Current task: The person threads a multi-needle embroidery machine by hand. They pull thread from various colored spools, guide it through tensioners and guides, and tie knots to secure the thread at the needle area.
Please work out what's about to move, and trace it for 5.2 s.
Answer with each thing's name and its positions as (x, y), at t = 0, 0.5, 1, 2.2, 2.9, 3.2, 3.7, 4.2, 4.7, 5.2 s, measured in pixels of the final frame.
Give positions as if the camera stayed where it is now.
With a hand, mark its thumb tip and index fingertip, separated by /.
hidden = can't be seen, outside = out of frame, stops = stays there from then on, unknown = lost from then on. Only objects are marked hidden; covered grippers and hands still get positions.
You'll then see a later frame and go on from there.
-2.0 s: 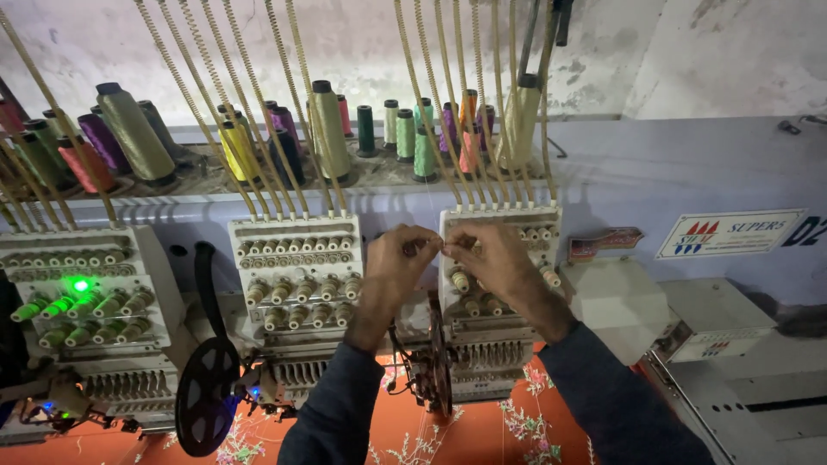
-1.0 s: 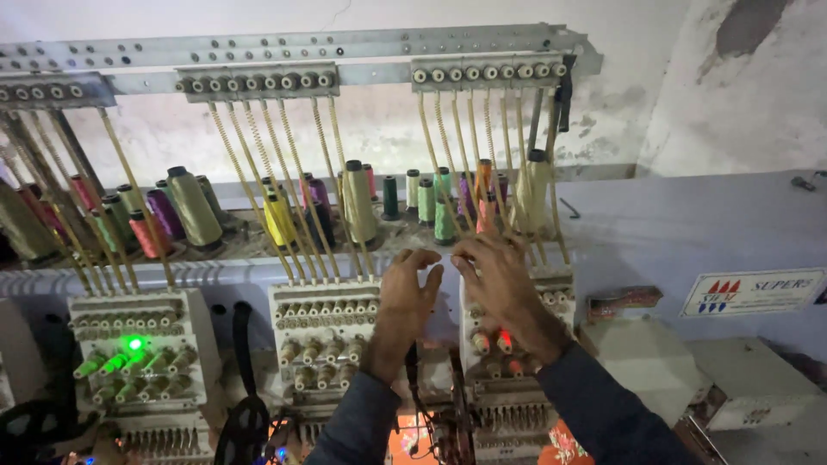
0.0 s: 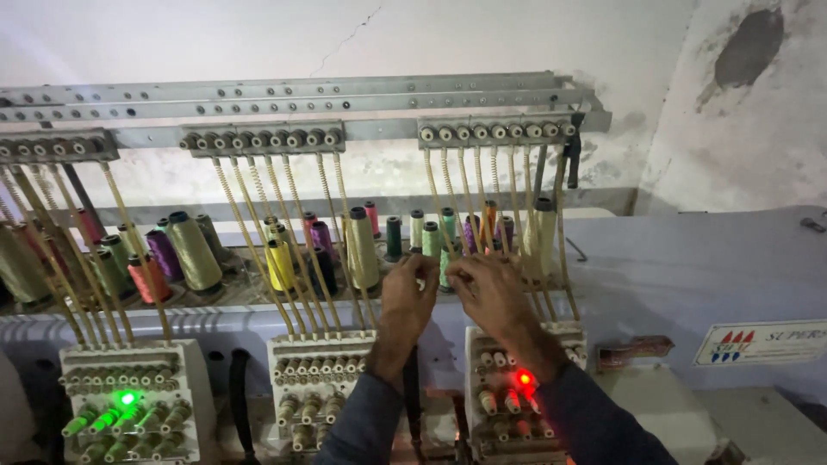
thin embroidery thread: (443, 267) (437, 262) (441, 249) (442, 232) (449, 195) (459, 185) (451, 192) (469, 177) (472, 173) (457, 184)
left hand: (437, 268)/(436, 265) (430, 260)/(431, 263) (431, 251)/(432, 249) (428, 215)/(423, 210) (409, 183)/(411, 163) (408, 172)/(415, 162) (414, 169)/(415, 172) (403, 173)/(411, 165) (424, 155)/(418, 159) (427, 152)/(426, 159)
right hand: (451, 275)/(444, 274) (448, 269)/(441, 269) (454, 262)/(447, 260) (461, 248)/(452, 247) (486, 217)/(482, 215) (503, 194)/(494, 195) (491, 207)/(484, 206) (533, 181)/(527, 181) (525, 185)/(518, 186) (492, 198)/(483, 199)

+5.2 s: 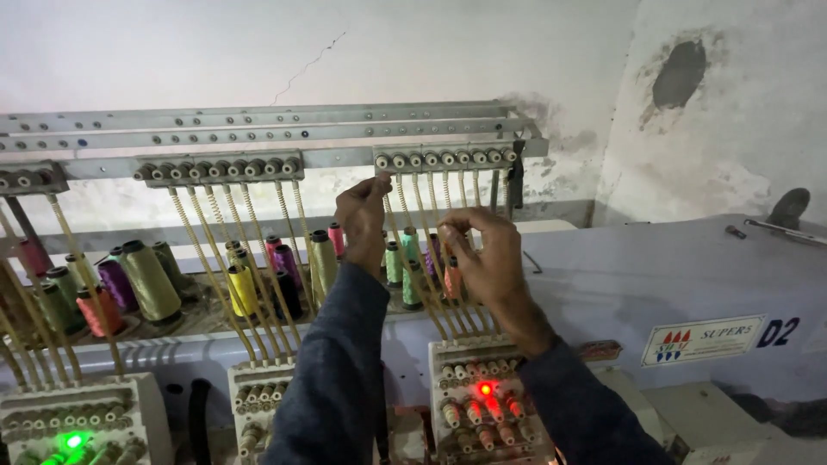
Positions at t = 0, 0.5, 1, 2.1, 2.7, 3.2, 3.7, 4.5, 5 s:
tan spiral thread guide tube: (407, 264) (395, 317) (403, 340) (399, 328) (401, 329) (400, 326) (413, 301) (433, 268) (419, 272)
thin embroidery thread: (416, 207) (405, 240) (386, 248) (411, 232) (406, 242) (401, 240) (415, 216) (422, 186) (399, 191)
left hand: (389, 176)/(389, 182) (395, 234)/(393, 237) (426, 278)/(423, 280) (424, 242)/(418, 234) (409, 239)/(412, 239) (401, 239)/(405, 237) (425, 251)/(424, 246) (437, 293)/(440, 283) (436, 292)/(437, 289)
right hand: (447, 221)/(438, 222) (417, 238)/(410, 236) (382, 234)/(380, 232) (412, 229)/(411, 220) (407, 239)/(401, 232) (399, 256)/(398, 235) (411, 219)/(415, 205) (423, 192)/(423, 184) (399, 198)/(400, 190)

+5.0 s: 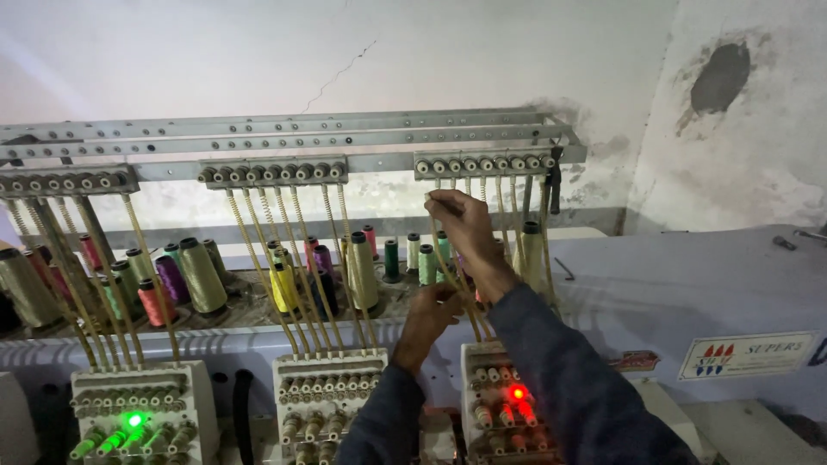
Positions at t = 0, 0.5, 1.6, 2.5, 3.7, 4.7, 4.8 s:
tan spiral thread guide tube: (448, 274) (446, 265) (439, 271) (434, 248) (435, 254) (443, 262) (443, 262)
thin embroidery thread: (429, 195) (425, 185) (425, 191) (417, 184) (425, 221) (464, 352) (466, 360)
left hand: (462, 294)/(463, 291) (460, 290)/(459, 289) (425, 203)/(404, 181) (413, 192)/(393, 179) (413, 236)/(401, 222) (456, 360)/(461, 343) (461, 368)/(466, 349)
right hand: (428, 202)/(429, 194) (422, 189)/(428, 183) (427, 195)/(428, 190) (416, 185)/(424, 179) (433, 214)/(439, 207) (470, 341)/(461, 334) (470, 355)/(466, 348)

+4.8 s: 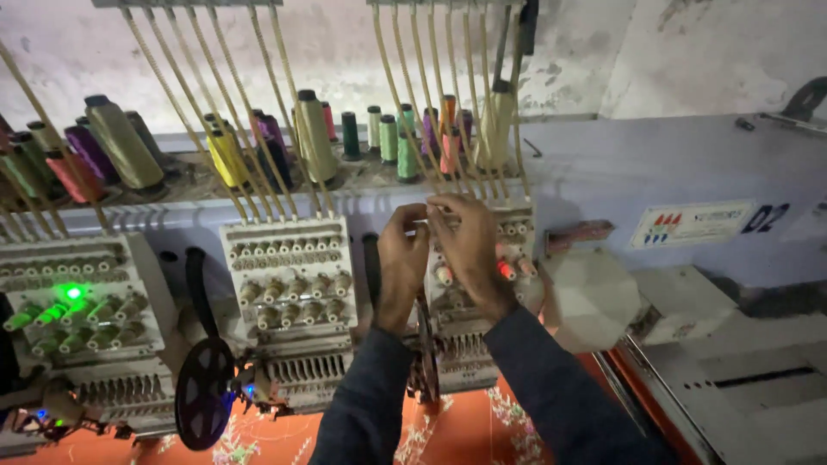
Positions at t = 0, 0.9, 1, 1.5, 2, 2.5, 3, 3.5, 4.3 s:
thin embroidery thread: (425, 214) (447, 229) (442, 221) (440, 197) stops
left hand: (421, 226)/(426, 208) (432, 239)/(430, 222) (424, 233)/(422, 212) (420, 213)/(426, 192) (428, 225)/(434, 190) (429, 228)/(433, 198) stops
right hand: (429, 205)/(425, 199) (460, 230)/(455, 220) (457, 227)/(451, 215) (456, 206)/(446, 195) (437, 198)/(437, 192) (443, 185)/(443, 186) (440, 177)/(438, 180) (431, 195)/(437, 190) (437, 183)/(439, 200)

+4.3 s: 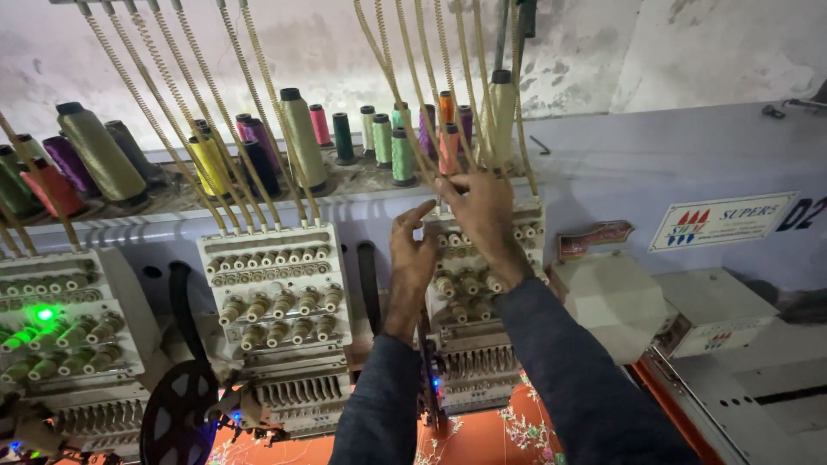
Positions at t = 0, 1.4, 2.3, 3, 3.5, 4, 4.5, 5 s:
thin embroidery thread: (437, 199) (444, 220) (440, 223) (438, 231) (440, 230) (438, 232) (435, 240) (441, 242)
left hand: (428, 233)/(433, 200) (423, 230)/(429, 224) (435, 233)/(445, 217) (438, 231)/(439, 227) (436, 232)/(437, 230) (432, 229)/(431, 232) (432, 239)/(432, 241) (437, 240)/(439, 244)
right hand: (434, 181)/(438, 200) (457, 215)/(458, 227) (440, 224)/(436, 218) (439, 232)/(437, 224) (438, 229)/(439, 224) (438, 235)/(434, 228) (438, 248)/(431, 240) (449, 244)/(444, 238)

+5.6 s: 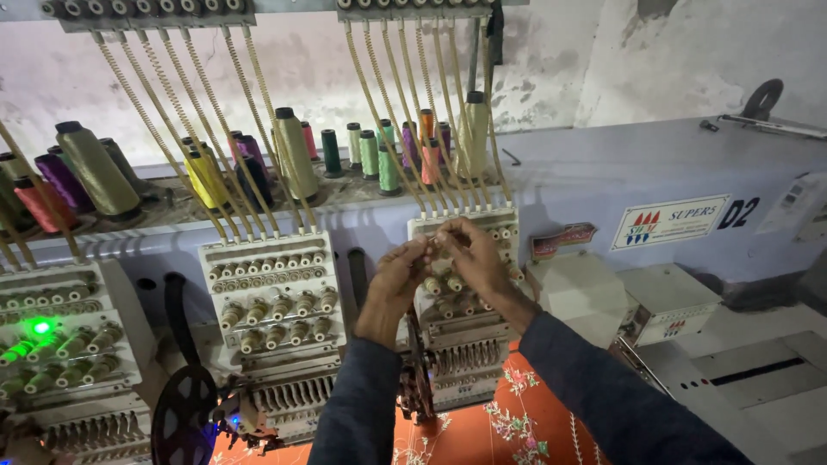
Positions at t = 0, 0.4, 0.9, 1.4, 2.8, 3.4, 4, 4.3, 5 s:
thin embroidery thread: (433, 240) (430, 240) (435, 236) (445, 236) (436, 235) (447, 236) (451, 238) (448, 239) (447, 231)
left hand: (425, 242)/(426, 244) (418, 241)/(421, 243) (401, 230)/(406, 237) (393, 234)/(394, 242) (392, 228)/(397, 238) (442, 247)/(443, 247) (443, 254)/(453, 246) (440, 253)/(452, 242) (449, 244)/(441, 239)
right hand: (440, 229)/(438, 230) (437, 235)/(436, 232) (464, 221)/(461, 212) (497, 219)/(497, 212) (464, 229)/(456, 221) (464, 218)/(455, 215) (461, 220)/(455, 216) stops

